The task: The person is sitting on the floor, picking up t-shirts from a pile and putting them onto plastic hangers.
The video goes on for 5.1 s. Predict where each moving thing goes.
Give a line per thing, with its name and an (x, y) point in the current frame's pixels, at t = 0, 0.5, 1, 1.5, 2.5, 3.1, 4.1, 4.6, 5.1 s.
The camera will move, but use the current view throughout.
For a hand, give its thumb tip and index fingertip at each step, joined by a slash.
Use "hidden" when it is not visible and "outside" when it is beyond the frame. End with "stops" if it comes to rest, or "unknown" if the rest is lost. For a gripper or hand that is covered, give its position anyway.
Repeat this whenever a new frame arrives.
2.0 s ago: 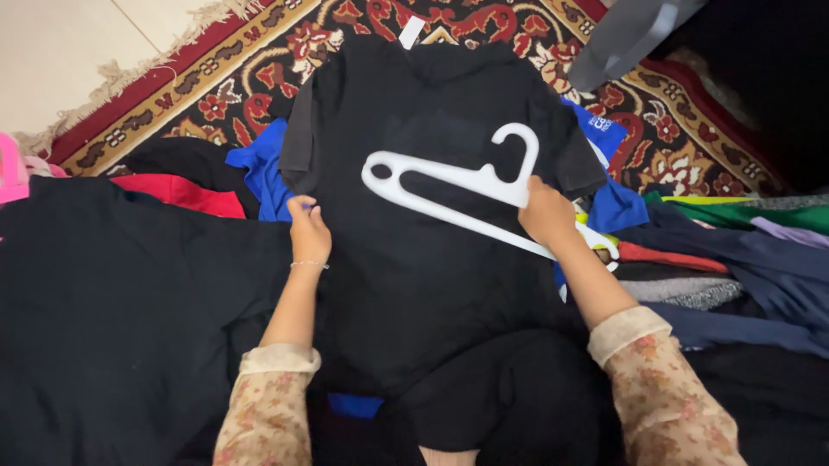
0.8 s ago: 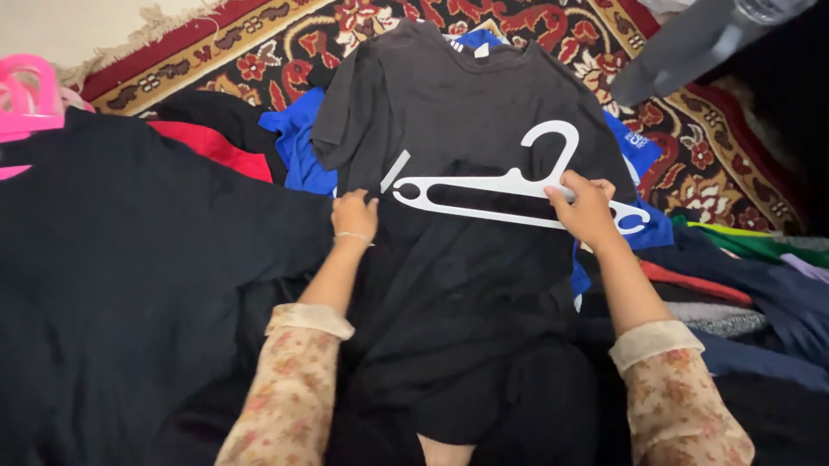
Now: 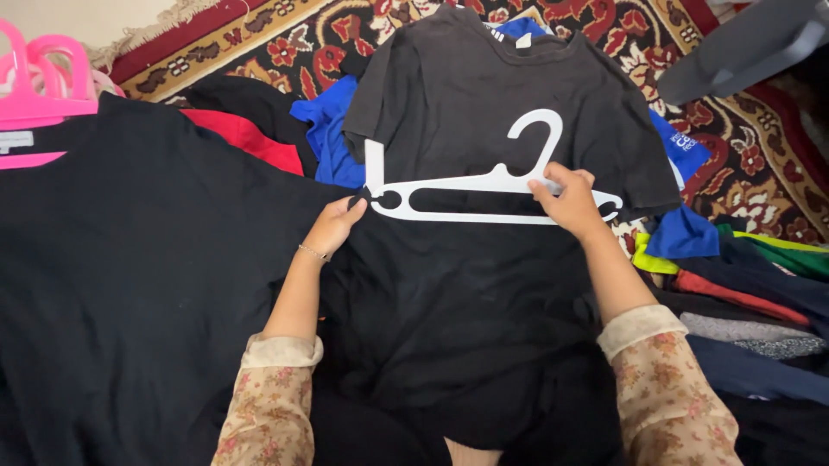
white plastic hanger: (505, 189) (505, 193) (499, 193) (483, 201) (405, 201) (419, 217) (429, 224) (464, 235) (446, 203)
black t-shirt with faint print: (466, 304) (464, 304) (469, 308) (473, 314) (456, 322) (458, 317) (456, 320) (459, 328) (455, 317)
left hand: (358, 203)/(365, 202) (354, 201)/(364, 200) (388, 211)/(392, 193) (421, 213)/(407, 206) (383, 234)/(374, 235) (378, 250)/(375, 242) (392, 254)/(384, 239) (396, 259)/(387, 244) (365, 233)/(359, 225)
right hand: (531, 184)/(542, 187) (530, 187)/(543, 188) (518, 184)/(535, 177) (496, 196)/(508, 185) (443, 227)/(449, 228) (509, 227)/(505, 202) (497, 237)/(491, 221) (488, 231)/(494, 230) (564, 211)/(569, 178)

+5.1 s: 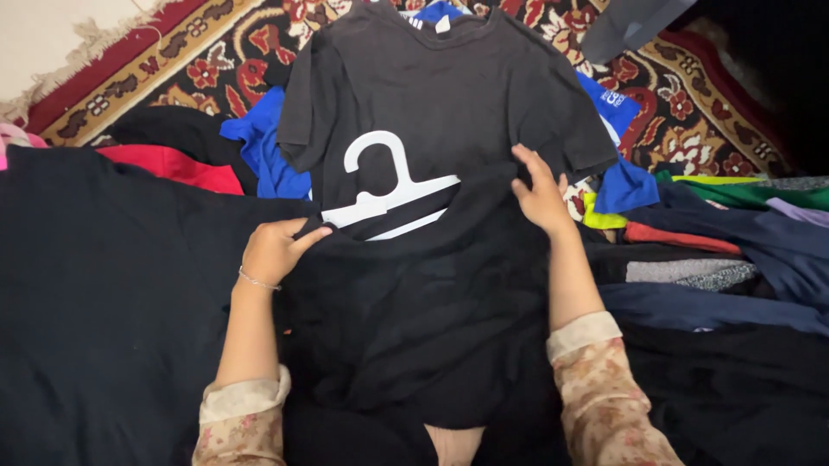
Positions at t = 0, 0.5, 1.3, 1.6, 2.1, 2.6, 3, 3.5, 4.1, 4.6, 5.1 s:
white plastic hanger: (404, 195) (425, 143) (434, 142) (434, 142) (434, 142) (434, 142) (434, 142) (434, 142) (434, 142) (434, 142) (441, 136)
black t-shirt with faint print: (427, 304) (443, 262) (436, 257) (429, 250) (425, 258) (424, 258) (435, 268) (421, 270) (429, 270) (429, 255) (441, 251)
left hand: (322, 236)/(316, 229) (347, 156)/(338, 120) (329, 222)/(334, 211) (319, 226)/(301, 225) (229, 214)/(201, 203) outside (408, 386)/(429, 389) (321, 282)/(316, 286) (319, 329)/(329, 316) (382, 205)/(375, 171) (459, 241)/(452, 206)
right hand: (514, 185)/(513, 152) (562, 169)/(575, 163) (538, 201)/(539, 190) (555, 205)/(574, 202) (587, 193)/(616, 185) (495, 271)/(500, 252) (513, 275)/(520, 262) (525, 268)/(524, 278) (542, 305)/(539, 295) (472, 164)/(469, 154) (461, 142)/(463, 128)

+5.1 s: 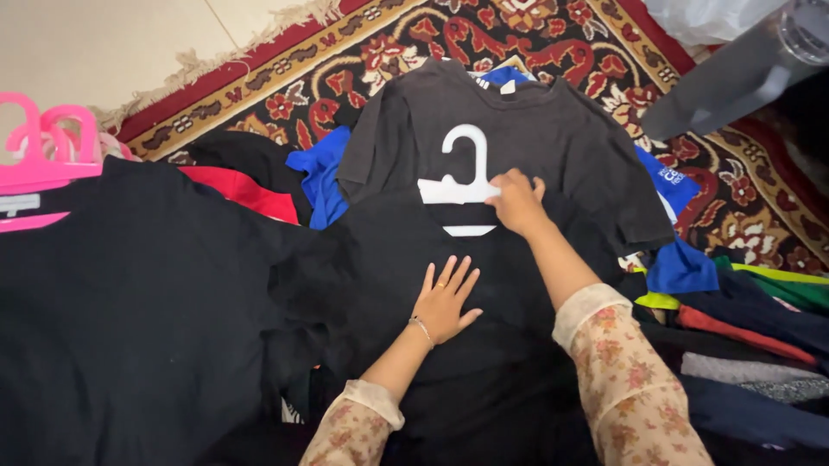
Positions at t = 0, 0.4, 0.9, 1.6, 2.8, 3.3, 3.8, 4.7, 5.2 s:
white plastic hanger: (470, 193) (499, 165) (486, 175) (151, 224) (10, 141) (31, 179) stops
black t-shirt with faint print: (460, 317) (464, 286) (425, 307) (185, 381) (28, 352) (102, 332) (4, 401) (54, 459) (74, 440)
left hand: (479, 313)/(476, 272) (399, 273)/(407, 269) (289, 299)/(279, 275) outside outside outside outside outside outside
right hand: (491, 202)/(493, 186) (515, 178)/(527, 161) (500, 189)/(513, 170) (178, 232)/(163, 207) (42, 155)/(43, 128) outside (199, 442)/(231, 400) outside outside

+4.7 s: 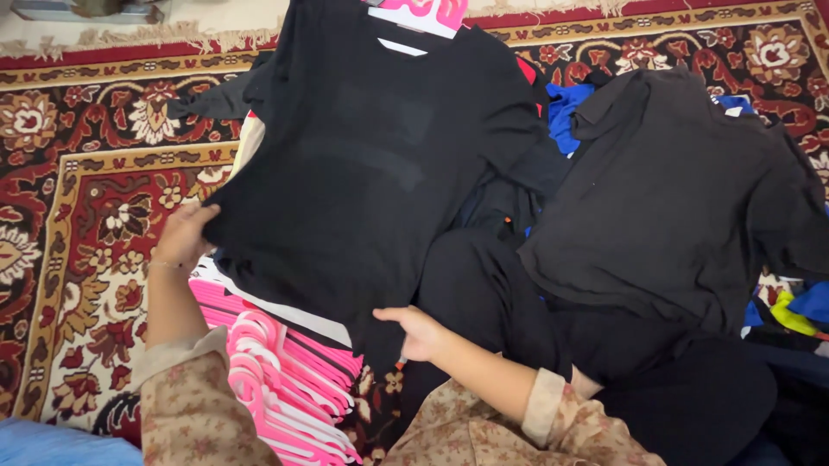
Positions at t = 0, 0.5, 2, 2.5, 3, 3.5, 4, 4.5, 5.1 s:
black t-shirt with faint print: (369, 162) (368, 168) (359, 180) (363, 168) (357, 175) (377, 174) stops
bundle of pink and white hangers: (278, 375) (278, 375) (278, 375) (278, 375) (278, 375) (278, 375) (261, 379) (264, 372) (258, 393)
left hand: (219, 204)/(215, 203) (200, 260)/(190, 245) (274, 290)/(272, 279) (220, 285)/(213, 292) (179, 280)/(163, 285) (264, 353)/(265, 342) (320, 339)/(313, 320) (330, 351)/(314, 317) (324, 385)/(306, 355)
right hand: (374, 315)/(373, 313) (380, 361)/(375, 373) (365, 277)/(358, 263) (336, 342)/(301, 324) (320, 367)/(311, 362) (319, 341)/(307, 334) (322, 330)/(303, 318) (325, 328)/(299, 315) (291, 302)/(265, 284)

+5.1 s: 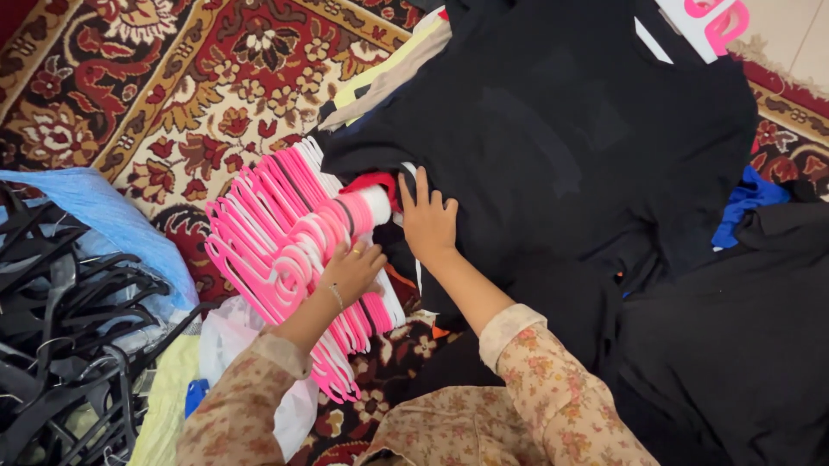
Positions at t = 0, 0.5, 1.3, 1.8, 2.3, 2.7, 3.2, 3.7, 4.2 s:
black t-shirt with faint print: (538, 140) (538, 140) (538, 140) (538, 140) (538, 140) (538, 140) (538, 148) (554, 151) (539, 159)
bundle of pink and white hangers: (301, 259) (302, 257) (293, 205) stops
left hand: (377, 291)/(381, 257) (377, 295)/(382, 260) (465, 188)/(461, 157) (525, 249)/(531, 204) (546, 144)/(562, 121) (583, 141)/(582, 111) outside outside outside/(485, 19)
right hand: (406, 205)/(401, 174) (402, 284)/(391, 260) (407, 309)/(408, 288) (566, 188)/(581, 154) (663, 116)/(697, 97) (677, 118)/(725, 104) (620, 128)/(656, 104) stops

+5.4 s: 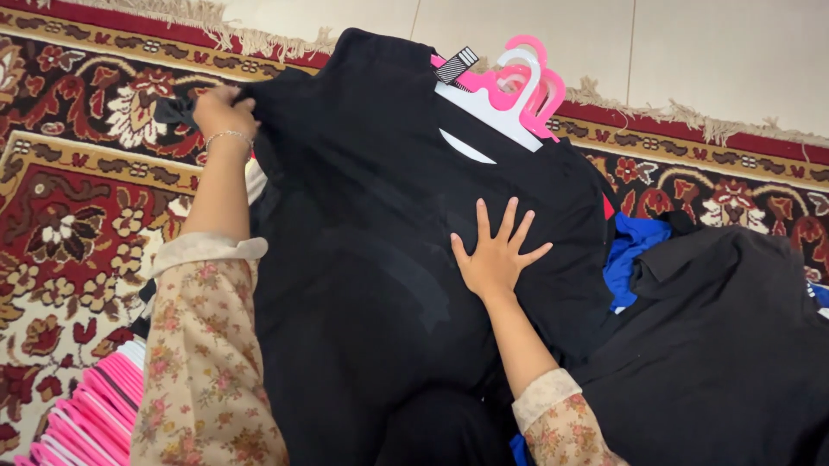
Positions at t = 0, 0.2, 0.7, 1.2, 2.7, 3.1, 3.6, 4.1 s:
black t-shirt with faint print: (402, 265) (403, 261) (400, 263) (387, 269) (391, 280) (358, 295) (368, 279) (367, 276)
left hand: (248, 102)/(238, 90) (253, 117)/(233, 70) (448, 166)/(458, 148) (444, 386)/(447, 336) (396, 436)/(413, 386) outside/(347, 437) outside/(340, 428) outside/(341, 424)
right hand: (455, 237)/(482, 203) (456, 236)/(484, 200) (550, 199)/(556, 194) (553, 187)/(565, 177) (478, 361)/(495, 324) (559, 373)/(561, 360) (575, 338)/(575, 339) (557, 363)/(571, 348)

